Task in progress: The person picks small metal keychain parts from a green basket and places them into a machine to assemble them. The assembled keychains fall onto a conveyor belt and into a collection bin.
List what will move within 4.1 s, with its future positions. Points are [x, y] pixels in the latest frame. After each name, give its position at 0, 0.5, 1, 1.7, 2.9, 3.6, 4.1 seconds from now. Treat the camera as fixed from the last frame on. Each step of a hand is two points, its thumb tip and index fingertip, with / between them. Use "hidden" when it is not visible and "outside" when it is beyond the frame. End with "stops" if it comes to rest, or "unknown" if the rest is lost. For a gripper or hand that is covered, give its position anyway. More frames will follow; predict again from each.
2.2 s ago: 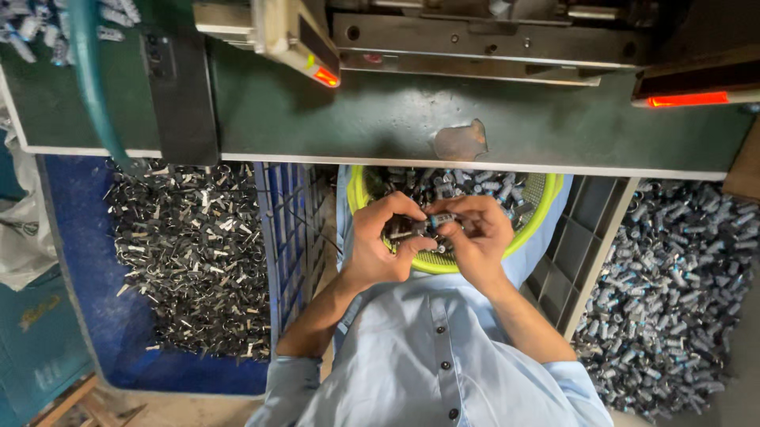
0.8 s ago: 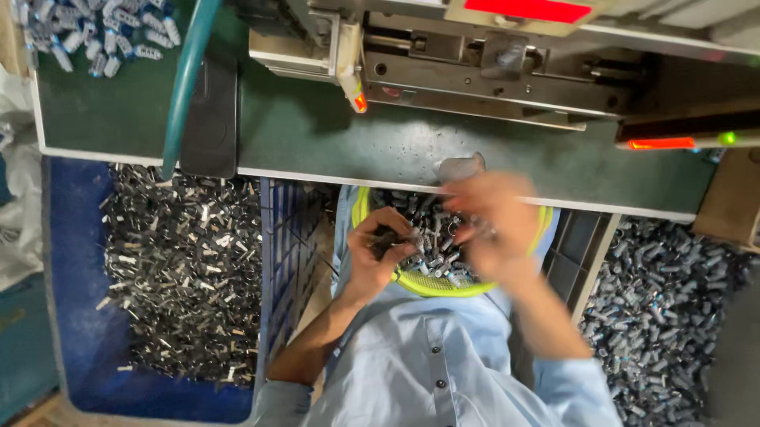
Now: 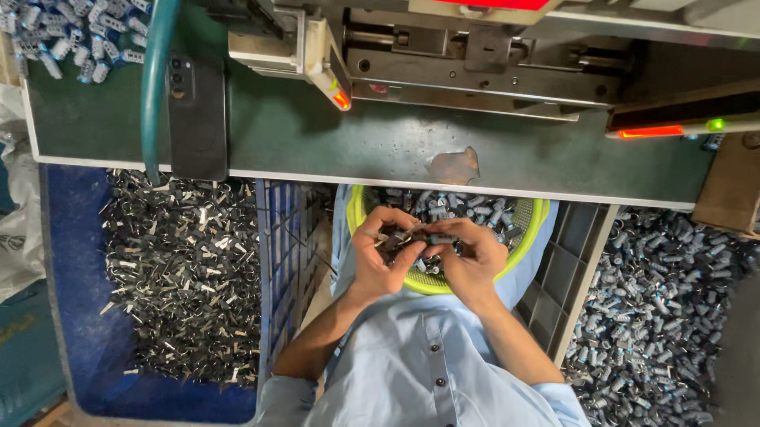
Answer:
bunch of black and metal keychain clips: [392, 241] [384, 237] [374, 232] [394, 242] hidden [407, 244] [405, 229]
gray and blue keychain part: [435, 238] [521, 89] [495, 48] [495, 48] hidden hidden hidden
gray and blue keychain part: hidden hidden hidden [441, 231] [501, 47] hidden hidden
left hand: [422, 244]/[406, 226] [414, 247]/[400, 221] [401, 241]/[386, 215] [430, 244]/[408, 216] [388, 228]/[388, 220] [430, 244]/[425, 239] [433, 234]/[421, 217]
right hand: [439, 239]/[451, 229] [530, 70]/[541, 71] [519, 140]/[507, 146] [449, 231]/[459, 222] [523, 62]/[516, 45] [436, 250]/[440, 218] [449, 236]/[438, 216]

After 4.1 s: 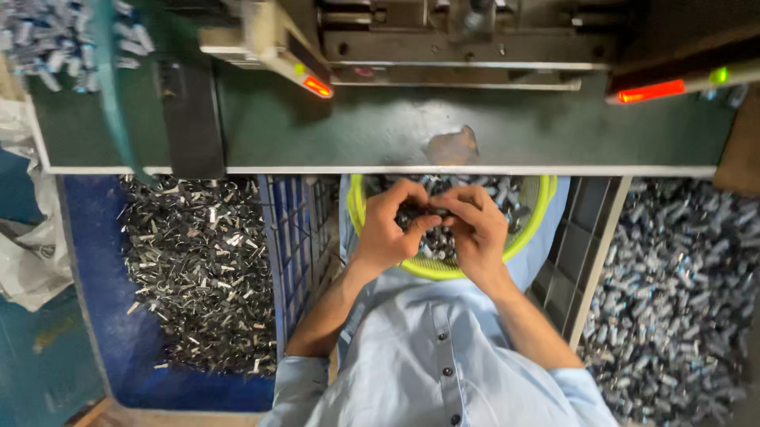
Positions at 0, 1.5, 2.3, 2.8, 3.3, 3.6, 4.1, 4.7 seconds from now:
left hand: [436, 219]/[422, 202] [388, 217]/[399, 229] [414, 211]/[411, 202] [423, 210]/[434, 196] [450, 187]/[448, 176] [453, 183]/[450, 169] [391, 198]/[391, 181] [339, 225]/[341, 219]
right hand: [454, 220]/[440, 201] [474, 49]/[457, 20] [418, 206]/[416, 192] [470, 172]/[484, 172] [506, 36]/[527, 27] outside [521, 58]/[509, 44] [441, 211]/[438, 194]

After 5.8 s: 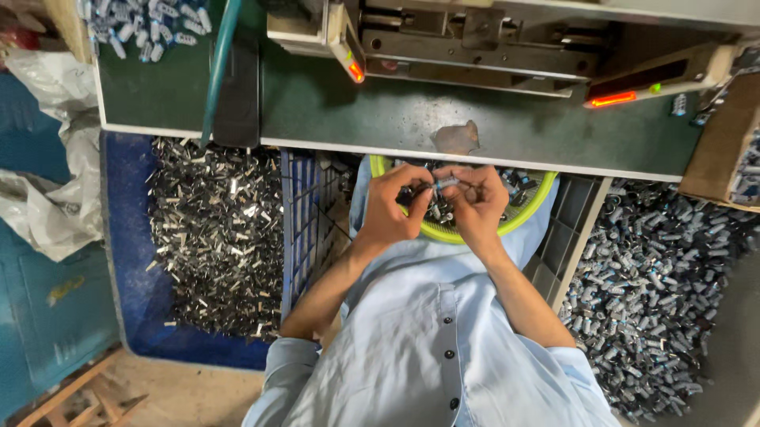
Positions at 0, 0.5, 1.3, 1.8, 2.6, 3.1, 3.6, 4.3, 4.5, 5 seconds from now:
gray and blue keychain part: [446, 183] [473, 176] hidden hidden hidden hidden hidden hidden hidden hidden
gray and blue keychain part: hidden hidden hidden [431, 207] [468, 160] hidden hidden hidden hidden hidden
left hand: [427, 191]/[426, 182] [406, 187]/[408, 180] [405, 194]/[413, 206] [425, 217]/[421, 205] [352, 232]/[362, 222] [421, 193]/[417, 188] [441, 173]/[432, 171] [428, 202]/[426, 201] [430, 207]/[433, 204] [435, 202]/[435, 196]
right hand: [447, 183]/[460, 175] [466, 179]/[479, 163] [498, 35]/[490, 32] [429, 204]/[432, 193] [468, 155]/[481, 143] [495, 38]/[485, 29] [466, 188]/[454, 184] [446, 187]/[442, 175] [453, 196]/[454, 180] [451, 201]/[457, 196]

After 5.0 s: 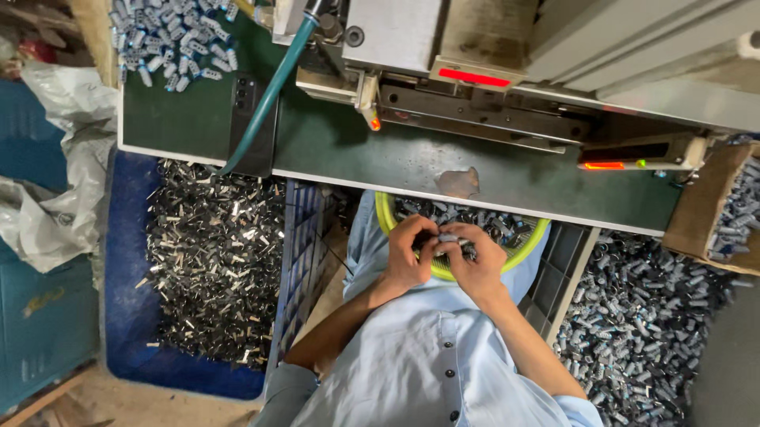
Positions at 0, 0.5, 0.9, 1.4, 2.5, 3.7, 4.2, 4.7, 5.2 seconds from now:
bunch of black and metal keychain clips: [420, 241] [406, 219] [404, 219] [409, 228] [419, 220] [414, 233] [414, 234] [406, 234] [401, 236]
gray and blue keychain part: hidden hidden hidden hidden hidden [440, 233] [445, 231] [497, 221] [484, 235]
left hand: [434, 239]/[433, 233] [426, 216]/[424, 212] [422, 230]/[418, 211] [428, 232]/[420, 216] [425, 232]/[427, 213] [433, 234]/[432, 222] [432, 231]/[434, 220] [422, 242]/[425, 228] [427, 242]/[416, 233]
right hand: [449, 238]/[455, 234] [518, 115]/[521, 105] [501, 97]/[496, 94] [441, 240]/[436, 226] [521, 120]/[527, 104] [455, 239]/[447, 231] [455, 233]/[461, 229] [486, 228]/[504, 218] [480, 234]/[493, 226]

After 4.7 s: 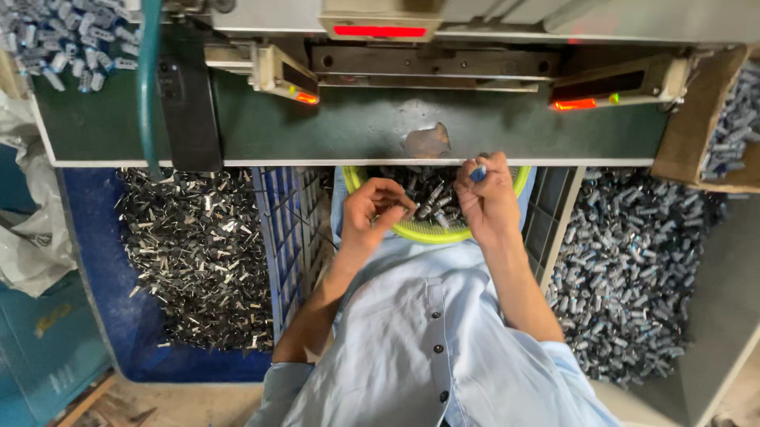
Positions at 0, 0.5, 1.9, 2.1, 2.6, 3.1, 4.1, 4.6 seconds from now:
bunch of black and metal keychain clips: [382, 204] [379, 206] [377, 210] [391, 214] [396, 196] [374, 206] [375, 202] [375, 197]
gray and blue keychain part: [477, 173] [466, 190] hidden hidden hidden hidden hidden hidden
gray and blue keychain part: hidden hidden hidden [435, 205] [424, 190] [403, 195] hidden hidden
left hand: [400, 210]/[401, 195] [407, 208]/[394, 201] [406, 206]/[387, 204] [413, 212]/[400, 216] [403, 209]/[391, 192] [395, 199]/[394, 192] [390, 198]/[393, 202] [395, 198]/[394, 193]
right hand: [467, 183]/[484, 170] [462, 190]/[474, 180] [425, 202]/[428, 188] [426, 205]/[426, 190] [435, 199]/[440, 191] [408, 197]/[409, 186] [461, 89]/[445, 84] [405, 201]/[404, 182]

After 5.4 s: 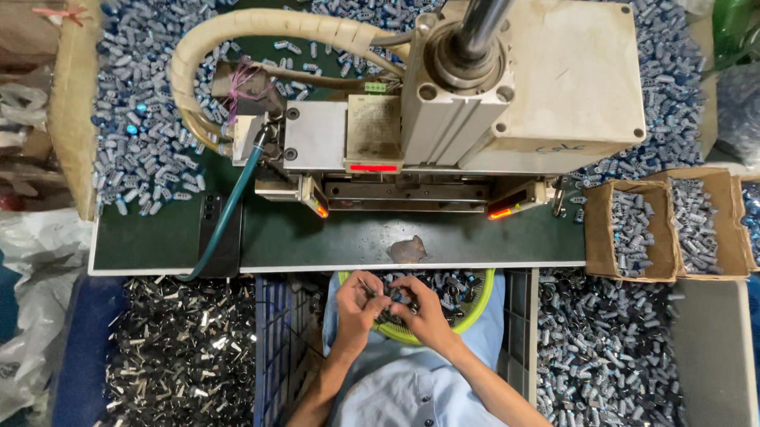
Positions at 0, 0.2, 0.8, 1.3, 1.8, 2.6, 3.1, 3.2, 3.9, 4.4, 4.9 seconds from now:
bunch of black and metal keychain clips: [368, 293] [371, 298] [381, 300] [378, 305] [355, 298] [363, 310] [351, 312] [359, 310] [375, 321] [360, 319] [357, 312]
gray and blue keychain part: hidden hidden [407, 287] [406, 292] [440, 272] hidden hidden hidden hidden hidden hidden
gray and blue keychain part: hidden hidden hidden hidden hidden hidden hidden [394, 298] [416, 278] [416, 178] hidden
left hand: [387, 297]/[376, 290] [393, 300]/[382, 289] [396, 297]/[394, 290] [395, 299]/[389, 295] [383, 304]/[372, 305] [386, 302]/[375, 314] [377, 303]/[366, 311] [382, 311]/[372, 297] [382, 304]/[389, 294] [380, 316]/[382, 321] [366, 320]/[374, 316]
right hand: [391, 307]/[394, 284] [399, 298]/[397, 286] [406, 288]/[416, 272] [409, 289]/[422, 281] [432, 276]/[443, 265] [431, 178]/[425, 176] [392, 298]/[389, 284] [400, 296]/[401, 293] [414, 282]/[430, 273] [433, 177]/[423, 175] [401, 295]/[394, 282]

